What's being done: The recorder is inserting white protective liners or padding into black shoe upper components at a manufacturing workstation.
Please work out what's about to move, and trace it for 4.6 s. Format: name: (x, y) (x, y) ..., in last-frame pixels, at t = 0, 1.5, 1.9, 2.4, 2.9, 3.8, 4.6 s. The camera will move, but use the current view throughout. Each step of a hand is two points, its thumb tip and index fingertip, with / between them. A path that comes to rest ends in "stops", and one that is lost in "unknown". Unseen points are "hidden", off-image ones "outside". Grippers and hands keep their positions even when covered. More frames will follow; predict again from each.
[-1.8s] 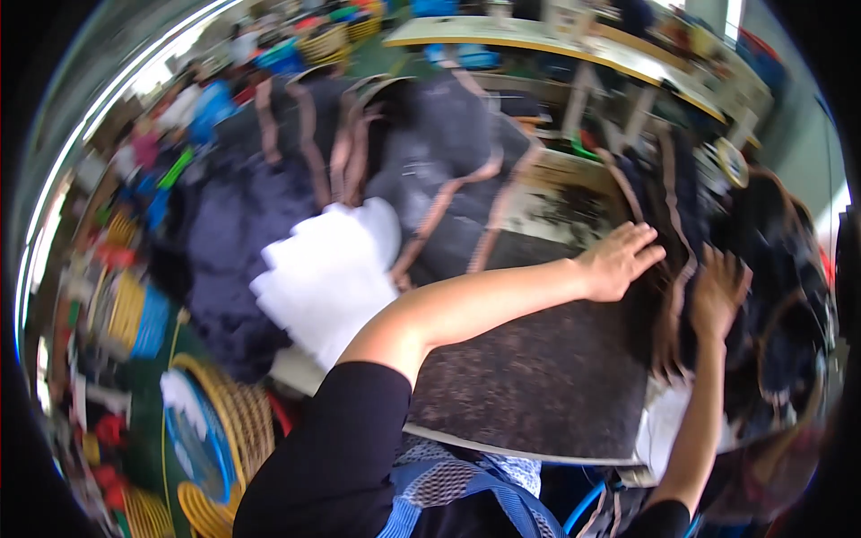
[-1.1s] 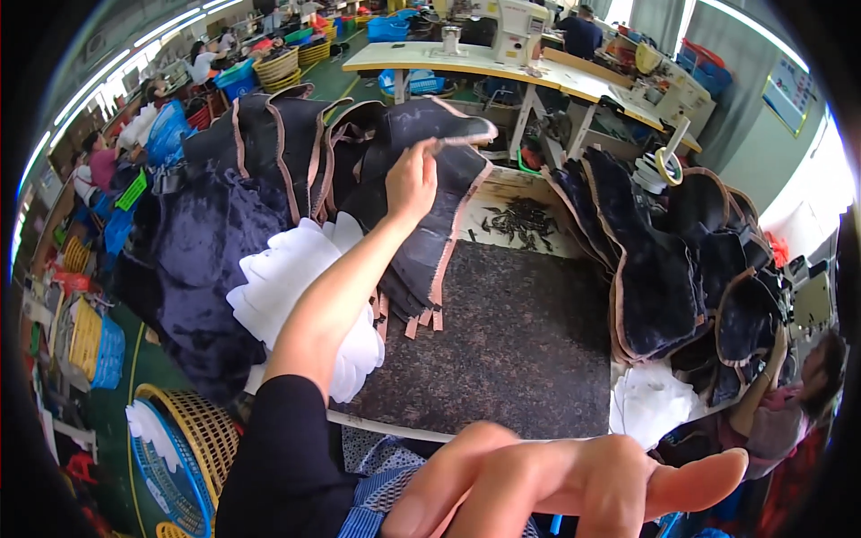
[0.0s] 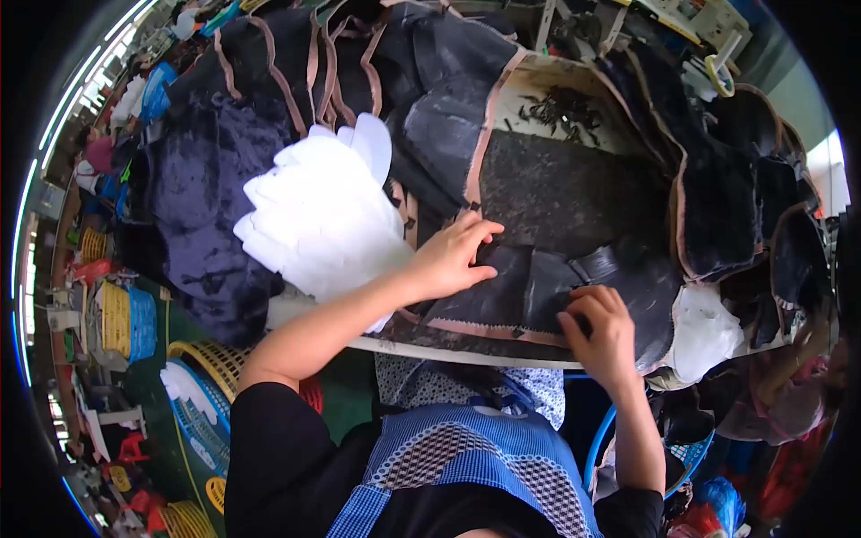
white notched half-oval liner: (352, 276) (352, 276) (346, 291) (404, 160) (356, 285) (477, 380) (522, 303)
left hand: (490, 264)/(498, 216) (376, 309)/(347, 288) (352, 304)/(338, 276) (342, 312)/(312, 289) (350, 293)/(343, 272) (452, 376)/(444, 374) (492, 291)/(470, 291)
right hand: (561, 315)/(568, 306) (415, 276)/(396, 249) (408, 291)/(389, 271) (448, 135)/(448, 142) (432, 277)/(432, 276) (514, 400)/(512, 384) (556, 297)/(566, 317)

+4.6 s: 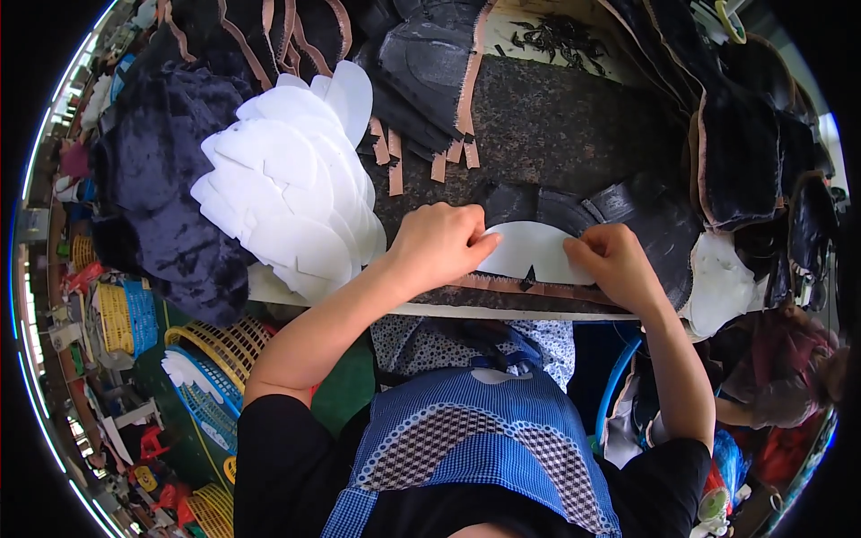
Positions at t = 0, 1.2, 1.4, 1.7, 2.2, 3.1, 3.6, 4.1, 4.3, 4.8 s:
black leather shoe upper with tan trim: (612, 222) (627, 231) (631, 235) (632, 219) (627, 231) (626, 178) (545, 242) (550, 239) (575, 241) (529, 214)
white notched half-oval liner: (531, 252) (516, 232) (516, 236) (514, 218) (489, 200) (466, 237) (450, 262) (432, 262) (440, 260) (428, 222)
left hand: (495, 237)/(469, 237) (488, 251)/(507, 250) (491, 257)/(510, 253) (490, 230)/(500, 225) (469, 202)/(494, 186) (602, 176)/(588, 195) (450, 187)/(459, 170) (430, 233)/(434, 179) (429, 233)/(437, 179) (545, 291)/(572, 260)
right hand: (568, 243)/(579, 265) (527, 271)/(537, 235) (530, 270)/(532, 236) (526, 241)/(540, 235) (511, 226)/(525, 221) (656, 167)/(636, 199) (484, 308)/(477, 255) (445, 277)/(461, 239) (458, 264)/(470, 237) (567, 316)/(575, 300)

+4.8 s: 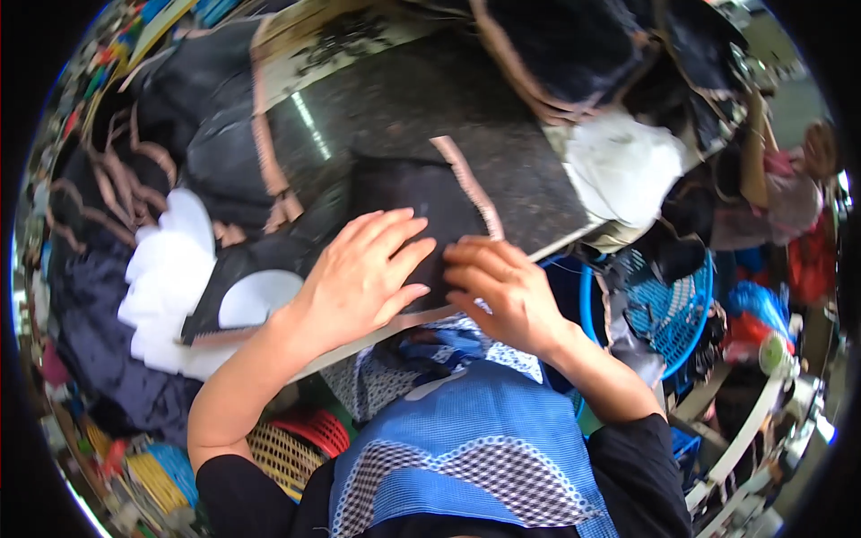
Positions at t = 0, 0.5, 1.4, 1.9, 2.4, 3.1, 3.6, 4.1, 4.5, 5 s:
black leather shoe upper with tan trim: (377, 222) (351, 231) (351, 231) (351, 231) (351, 231) (351, 231) (351, 231) (351, 231) (344, 251) (344, 254)
white notched half-oval liner: (258, 299) (265, 300) (265, 300) (265, 300) (265, 300) (265, 300) (265, 300) (265, 300) (262, 304) (327, 277)
white crescent-shaped liner: (626, 168) (626, 168) (746, 180) (641, 143) (506, 118) (454, 299) (459, 256) (462, 248) (464, 253) (505, 189)
left hand: (417, 288)/(425, 244) (579, 209)/(609, 171) (588, 200)/(611, 153) (631, 162)/(616, 160) (475, 129)/(472, 134) (430, 323)/(420, 331) (431, 275)/(410, 284) (435, 270)/(411, 275) (380, 333)/(385, 309) (417, 328)/(375, 284)
right hand: (462, 296)/(456, 278) (621, 228)/(635, 204) (757, 210)/(752, 204) (650, 183)/(630, 167) (536, 444)/(540, 447) (499, 304)/(496, 317) (489, 272)/(498, 276) (492, 263)/(502, 259) (506, 228)/(502, 208) (466, 101)/(441, 63)

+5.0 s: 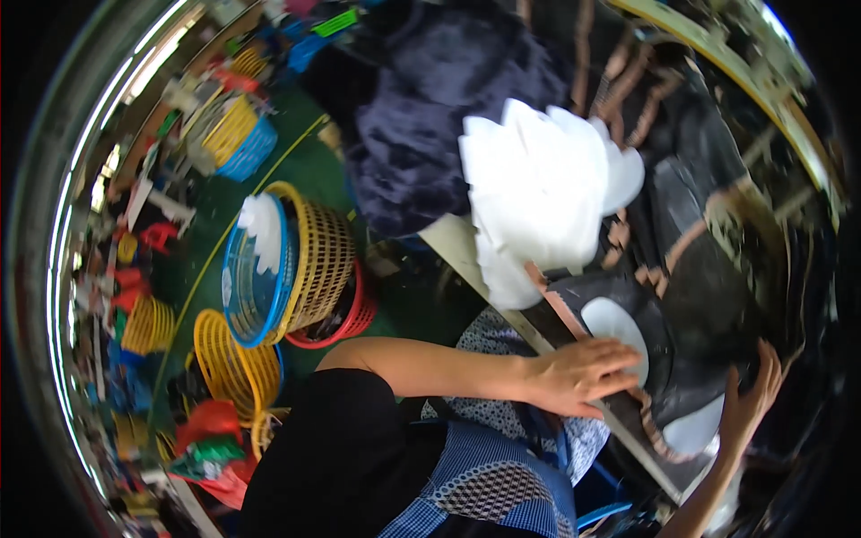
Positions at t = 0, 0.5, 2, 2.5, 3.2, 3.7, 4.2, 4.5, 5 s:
black leather shoe upper with tan trim: (666, 356) (605, 370) stops
dark navy fur lining: (437, 94) (444, 55) (463, 102) (660, 364) (617, 418) (644, 368) (685, 395) (646, 437) (594, 434)
left hand: (594, 418)/(633, 379) (435, 68)/(425, 74) (415, 62)/(430, 50) (541, 162)/(618, 258) (591, 358)/(610, 354) (629, 309)/(622, 294) (686, 350)/(660, 350) (665, 379)/(651, 367) (586, 397)/(578, 377)
right hand: (742, 376)/(763, 350) (639, 298)/(652, 319) (583, 161)/(551, 133) (710, 470)/(723, 442) (655, 447)/(678, 449) (736, 398)/(728, 400) (796, 405)/(788, 425) (741, 481)/(727, 494) (623, 467)/(633, 465)

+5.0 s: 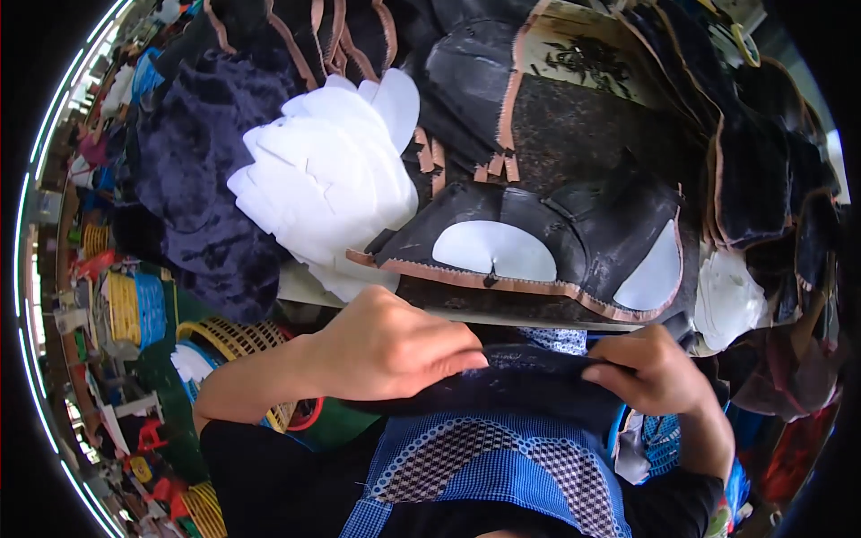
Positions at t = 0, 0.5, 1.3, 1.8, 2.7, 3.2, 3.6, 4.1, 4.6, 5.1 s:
black leather shoe upper with tan trim: (572, 235) (572, 235) (572, 235) (572, 235) (582, 308) (589, 265) (582, 273) (541, 335) (722, 201) (688, 216)
white notched half-oval liner: (494, 250) hidden hidden hidden hidden hidden hidden (505, 332) hidden hidden
dark navy fur lining: (525, 377) (502, 254) (507, 244) (491, 254) (533, 308) (536, 296) (536, 295) (509, 274) (735, 131) (636, 292)
left hand: (481, 358)/(458, 346) (456, 214)/(430, 220) (463, 216)/(440, 214) (463, 223)/(439, 222) (492, 272)/(508, 245) (483, 278)/(508, 263) (480, 286)/(507, 266) (477, 245)/(500, 248) (653, 210)/(655, 175) (770, 196)/(745, 186)
right hand: (589, 377)/(600, 367) (545, 218)/(558, 218) (550, 218)/(559, 221) (511, 227)/(512, 206) (581, 282)/(583, 258) (591, 268)/(588, 244) (573, 236)/(583, 228) (578, 223)/(602, 186) (716, 256)/(719, 249) (711, 261)/(705, 246)

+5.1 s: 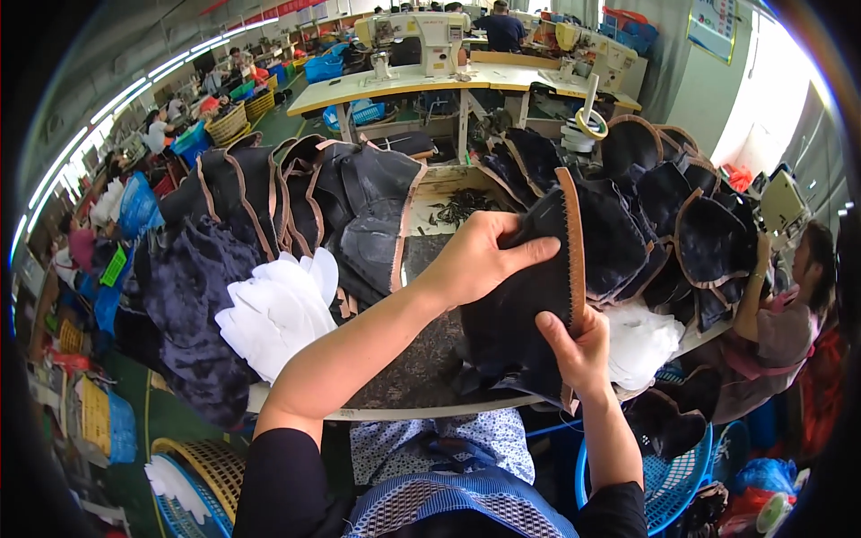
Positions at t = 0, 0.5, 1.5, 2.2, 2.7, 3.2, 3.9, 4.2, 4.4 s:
black leather shoe upper with tan trim: (527, 296) (549, 289) (441, 395) (465, 386) (472, 389) (480, 393) (465, 373) (474, 366) (475, 363)
dark navy fur lining: (478, 356) (518, 359) (418, 386) (449, 387) (462, 399) (471, 404) (451, 389) (458, 380) (460, 379)
left hand: (555, 245)/(547, 251) (559, 237)/(561, 228) (420, 357)/(411, 336) (424, 365)/(451, 351) (418, 395)/(434, 376) (461, 377)/(474, 344) (490, 326)/(496, 313) (499, 327)/(511, 311) (508, 330)/(512, 315)
right hand: (539, 316)/(536, 308) (527, 330)/(525, 305) (463, 363)/(460, 340) (490, 331)/(497, 310) (494, 333)/(504, 331) (491, 337)/(499, 333) (500, 325)/(504, 316) (520, 315)/(533, 311) (523, 316)/(524, 303)

